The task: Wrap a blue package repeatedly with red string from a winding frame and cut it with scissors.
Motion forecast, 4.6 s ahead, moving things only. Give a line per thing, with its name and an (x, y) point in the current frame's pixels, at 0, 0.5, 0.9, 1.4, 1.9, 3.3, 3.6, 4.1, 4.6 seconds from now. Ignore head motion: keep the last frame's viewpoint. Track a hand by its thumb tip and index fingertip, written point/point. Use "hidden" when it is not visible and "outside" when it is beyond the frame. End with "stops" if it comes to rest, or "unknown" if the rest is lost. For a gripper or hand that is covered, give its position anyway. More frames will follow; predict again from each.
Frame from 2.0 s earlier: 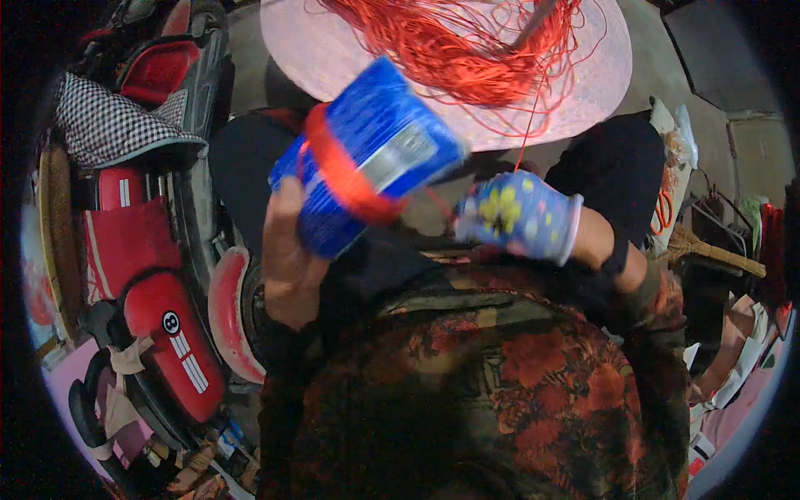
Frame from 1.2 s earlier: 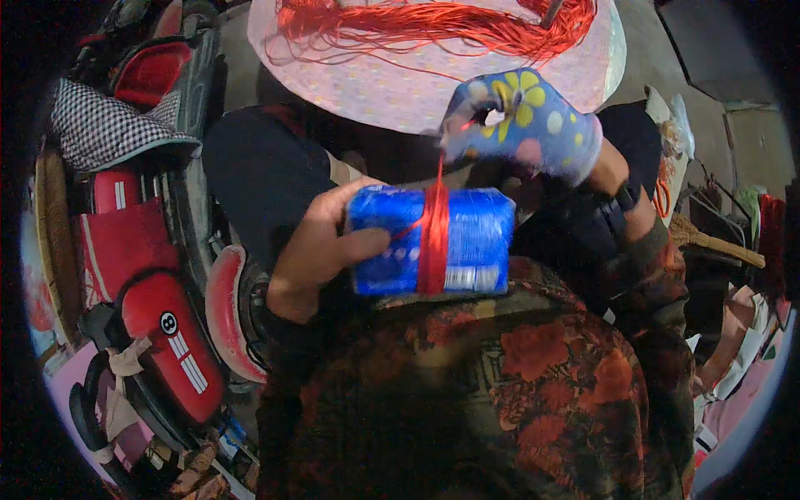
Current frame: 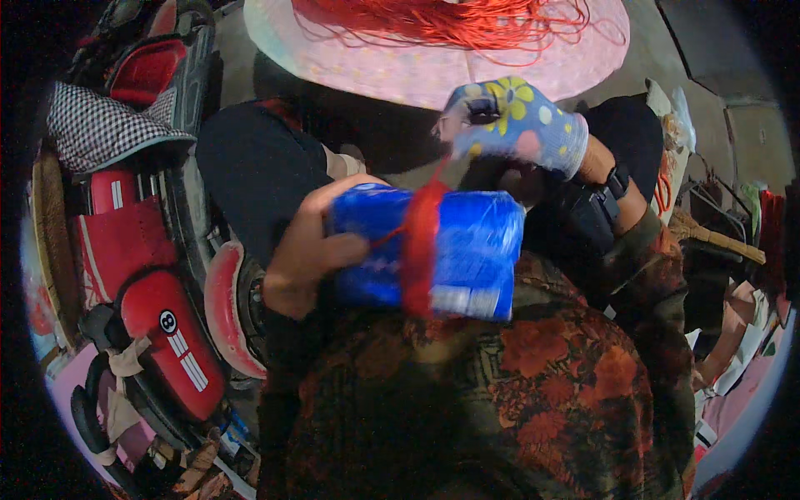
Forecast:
blue plastic package: (425, 252) (426, 232) (396, 168) (338, 124) (354, 137) (382, 186) (341, 294) (408, 267) (415, 224)
red string: (444, 22) (438, 21) (491, 23) (466, 50) (453, 35) (463, 16) (471, 7) outside outside
left hand: (369, 224)/(378, 189) (380, 224)/(381, 182) (369, 183)/(359, 159) (286, 155)/(301, 130) (265, 160)/(317, 123) (358, 197)/(351, 166) (259, 203)/(311, 195) (366, 257)/(388, 210) (373, 213)/(374, 178)
right hand: (459, 152)/(451, 142) (460, 159)/(447, 152) (464, 231)/(464, 213) (467, 233)/(456, 224) (466, 224)/(454, 218) (475, 231)/(470, 209) (484, 151)/(476, 144) (460, 157)/(455, 143) (461, 175)/(449, 162)

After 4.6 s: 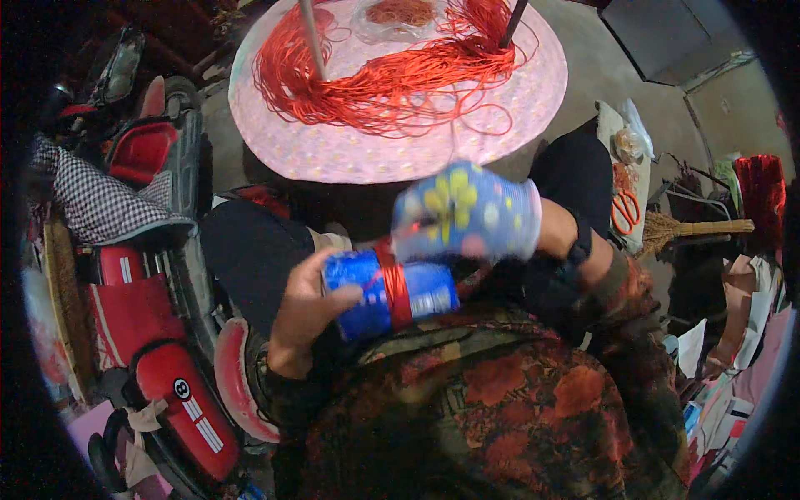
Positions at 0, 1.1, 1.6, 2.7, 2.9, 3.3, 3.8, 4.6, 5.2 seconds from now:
blue plastic package: (390, 290) (377, 273) (387, 274) (365, 231) (368, 235) (411, 296) (343, 236) (398, 283) (363, 243)
red string: (388, 87) (405, 110) (375, 142) (404, 113) (408, 120) (389, 125) (378, 119) (385, 118) (396, 115)
left hand: (354, 285)/(353, 256) (355, 284)/(342, 249) (373, 275)/(367, 251) (316, 240)/(330, 217) (329, 235)/(339, 220) (377, 284)/(380, 267) (318, 260)/(318, 239) (367, 279)/(364, 256) (338, 246)/(337, 230)
right hand: (414, 249)/(405, 239) (443, 289)/(425, 270) (435, 282)/(432, 268) (433, 278)/(422, 267) (430, 277)/(428, 261) (388, 236)/(398, 224) (454, 295)/(433, 284) (422, 256)/(422, 241) (435, 269)/(429, 258)

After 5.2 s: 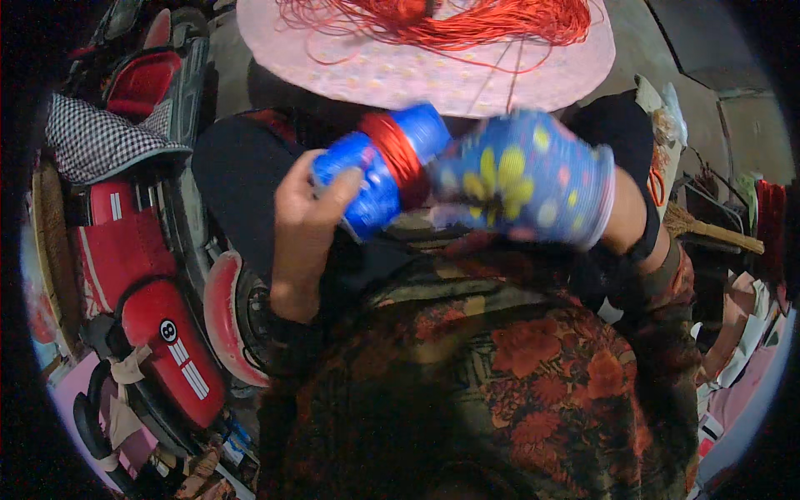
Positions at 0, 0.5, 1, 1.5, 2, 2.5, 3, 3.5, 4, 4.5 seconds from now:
blue plastic package: (381, 169) (341, 129) (374, 259) (422, 230) (427, 229) (402, 202) (356, 139) (384, 255) (431, 234) (414, 213)
red string: (444, 25) (455, 50) (413, 48) (442, 27) (454, 38) (447, 39) (434, 33) (434, 32) (443, 27) (458, 37)
left hand: (352, 169)/(352, 153) (293, 161)/(309, 140) (337, 214)/(373, 176) (358, 212)/(377, 180) (384, 218)/(392, 196) (374, 187)/(373, 171) (277, 161)/(317, 119) (348, 181)/(387, 164) (384, 214)/(390, 192) (392, 198)/(389, 179)
right hand: (466, 207)/(461, 193) (456, 226)/(456, 207) (468, 176)/(463, 178) (457, 151)/(457, 148) (455, 149)/(450, 141) (463, 199)/(472, 172) (456, 216)/(460, 201) (469, 153)/(461, 149) (456, 160)/(455, 147) (470, 211)/(475, 193)

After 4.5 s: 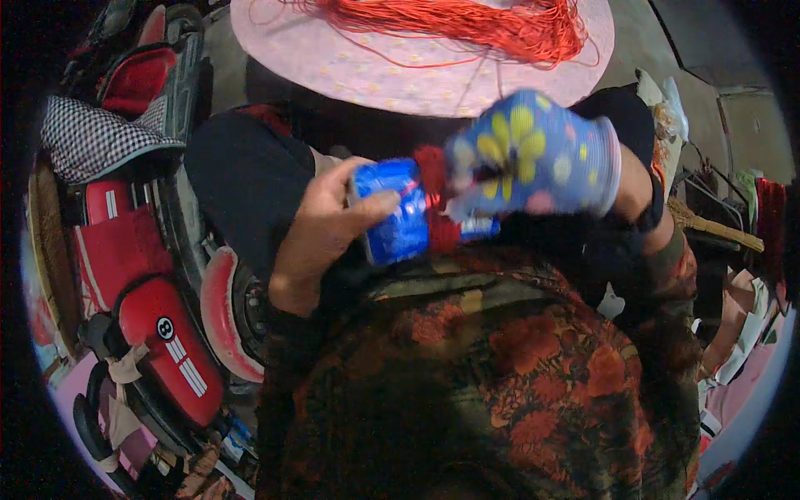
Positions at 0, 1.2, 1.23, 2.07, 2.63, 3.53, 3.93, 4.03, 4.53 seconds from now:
blue plastic package: (410, 206) (367, 124) (375, 138) (421, 215) (378, 159) (394, 197) (409, 198) (429, 223) (326, 120)
red string: (456, 25) (448, 20) (442, 23) (444, 32) (431, 20) (423, 11) (422, 9) (423, 12) (447, 6)
left hand: (387, 190)/(384, 172) (294, 144)/(316, 118) (321, 152)/(330, 131) (389, 204)/(389, 178) (329, 169)/(335, 151) (301, 181)/(354, 152) (372, 177)/(379, 159) (378, 194)/(397, 174) (264, 148)/(300, 118)
right hand: (468, 205)/(473, 186) (471, 214)/(458, 193) (469, 212)/(457, 192) (455, 191)/(467, 163) (467, 208)/(459, 188) (469, 179)/(462, 176) (470, 193)/(472, 168) (464, 173)/(466, 150) (464, 213)/(466, 199)

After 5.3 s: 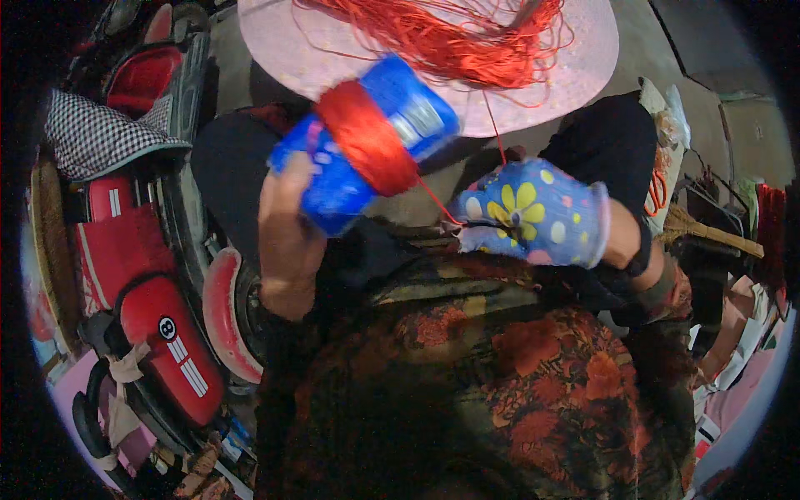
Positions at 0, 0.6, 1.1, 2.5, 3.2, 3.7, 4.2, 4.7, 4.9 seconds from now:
blue plastic package: (365, 141) (434, 264) (396, 174) (243, 143) (329, 136) (370, 181) (397, 224) (433, 243) (366, 271)
red string: (456, 50) (421, 31) (445, 20) (450, 30) (438, 16) (462, 21) (475, 29) (453, 50) (436, 51)
left hand: (300, 151)/(321, 128) (378, 243)/(403, 206) (357, 184)/(354, 160) (205, 170)/(244, 140) (267, 174)/(295, 128) (281, 192)/(323, 158) (309, 216)/(361, 173) (383, 225)/(401, 210) (327, 211)/(374, 194)
right hand: (473, 243)/(474, 222) (446, 134)/(452, 128) (477, 226)/(482, 204) (491, 218)/(478, 197) (469, 239)/(464, 227) (467, 210)/(461, 203) (461, 163)/(454, 159) (459, 167)/(461, 154) (466, 177)/(458, 181)

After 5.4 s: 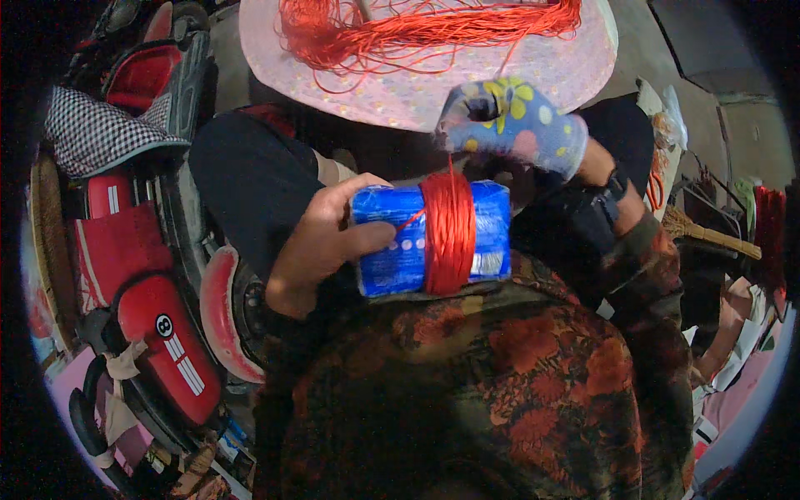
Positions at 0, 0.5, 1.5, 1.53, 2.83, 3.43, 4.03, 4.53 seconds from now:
blue plastic package: (431, 236) (402, 196) (421, 208) (430, 221) (357, 137) (374, 151) (426, 267) (428, 330)
red string: (419, 31) (428, 26) (468, 34) (469, 36) (444, 17) (476, 32) (454, 57) (455, 47)
left hand: (389, 226)/(397, 196) (375, 184)/(377, 169) (379, 190)/(382, 177) (395, 203)/(397, 190) (282, 152)/(320, 121) (316, 160)/(338, 140) (342, 215)/(405, 198) (363, 290)/(436, 250)
right hand: (461, 144)/(452, 138) (473, 196)/(467, 178) (457, 194)/(468, 174) (452, 181)/(466, 159) (468, 237)/(466, 229) (466, 232)/(464, 219) (458, 153)/(452, 144) (443, 151)/(435, 143)

